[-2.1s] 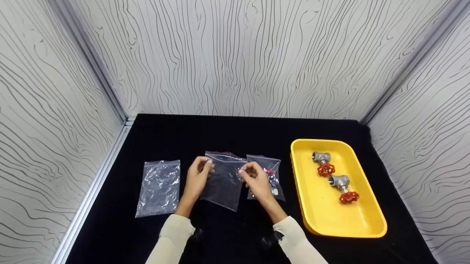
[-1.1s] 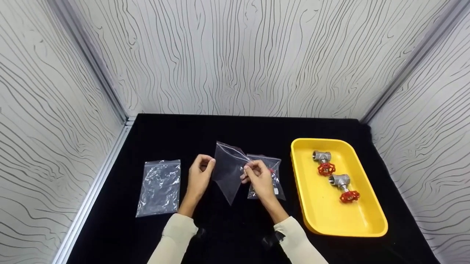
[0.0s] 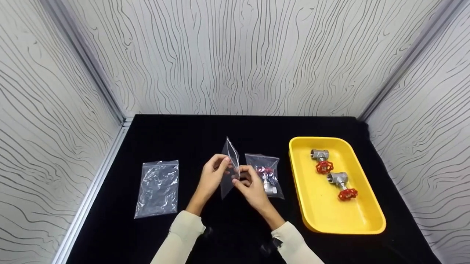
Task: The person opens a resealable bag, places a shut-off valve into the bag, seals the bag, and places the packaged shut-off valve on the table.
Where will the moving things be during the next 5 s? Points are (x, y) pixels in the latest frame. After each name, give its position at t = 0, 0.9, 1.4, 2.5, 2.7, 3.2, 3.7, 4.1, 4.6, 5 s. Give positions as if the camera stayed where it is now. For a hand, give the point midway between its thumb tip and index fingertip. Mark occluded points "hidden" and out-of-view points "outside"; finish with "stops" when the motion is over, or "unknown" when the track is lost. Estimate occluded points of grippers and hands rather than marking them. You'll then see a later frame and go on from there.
clear resealable plastic bag: (230, 167) (230, 166) (228, 167) (235, 166) (236, 167) (233, 167) (230, 174) (230, 176) (232, 179) (231, 182)
left hand: (236, 165) (238, 168) (241, 170) (228, 170) (227, 170) (224, 168) (235, 166) (237, 175) stops
right hand: (240, 181) (244, 174) (243, 171) (257, 168) (259, 167) (255, 171) (249, 175) (251, 176) (255, 176) (255, 175)

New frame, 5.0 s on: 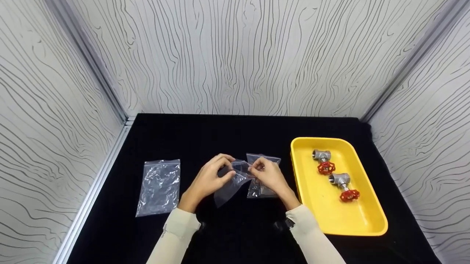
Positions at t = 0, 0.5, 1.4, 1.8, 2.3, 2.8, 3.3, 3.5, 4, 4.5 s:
right hand: (257, 175) (258, 170) (275, 157) (286, 154) (297, 152) (308, 151) (317, 152) (319, 153) stops

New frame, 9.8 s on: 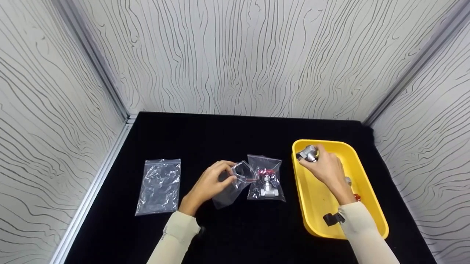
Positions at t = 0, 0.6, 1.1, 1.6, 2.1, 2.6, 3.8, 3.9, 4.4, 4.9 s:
clear resealable plastic bag: (233, 184) (233, 183) (233, 184) (233, 183) (233, 183) (233, 183) (232, 184) (232, 185) (229, 184) (223, 182)
metal shut-off valve with red handwheel: (313, 158) (305, 159) (297, 159) (288, 159) (280, 160) (271, 163) (258, 170) (259, 171) (255, 174) (254, 177)
right hand: (313, 160) (305, 160) (297, 161) (288, 162) (279, 164) (271, 168) (258, 176) (257, 177) (254, 182) (254, 185)

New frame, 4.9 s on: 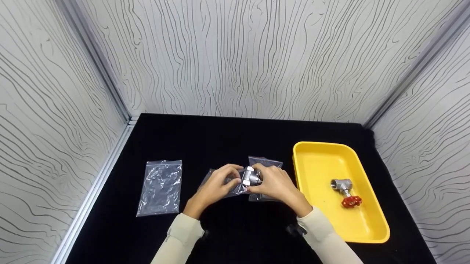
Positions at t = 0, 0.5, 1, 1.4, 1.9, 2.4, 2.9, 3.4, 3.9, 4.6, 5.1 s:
clear resealable plastic bag: (224, 183) (222, 186) (226, 189) (229, 191) (232, 196) (234, 197) stops
metal shut-off valve with red handwheel: (256, 178) (254, 182) (253, 184) (250, 186) (246, 187) (245, 189) (244, 190) (244, 190) (243, 190) (245, 190) (240, 191)
left hand: (246, 186) (248, 188) (250, 191) (250, 192) (251, 195) (251, 197) (250, 198) (251, 196) (250, 191) (250, 183) (244, 182)
right hand: (255, 186) (252, 191) (255, 193) (255, 194) (255, 194) (253, 194) (252, 193) (252, 192) (254, 196) (259, 198) (257, 201)

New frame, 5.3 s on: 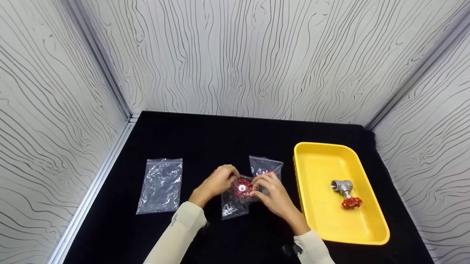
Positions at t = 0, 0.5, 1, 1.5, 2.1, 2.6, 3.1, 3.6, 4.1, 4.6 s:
clear resealable plastic bag: (237, 197) (241, 197) (241, 192) (241, 186) (241, 184) (240, 183) stops
left hand: (242, 183) (239, 181) (233, 179) (230, 177) (228, 179) (230, 179) (232, 177) (228, 175) (230, 170) (228, 171)
right hand: (258, 198) (265, 193) (265, 184) (265, 178) (264, 179) (265, 180) (260, 179) (261, 175) (257, 175) (248, 169)

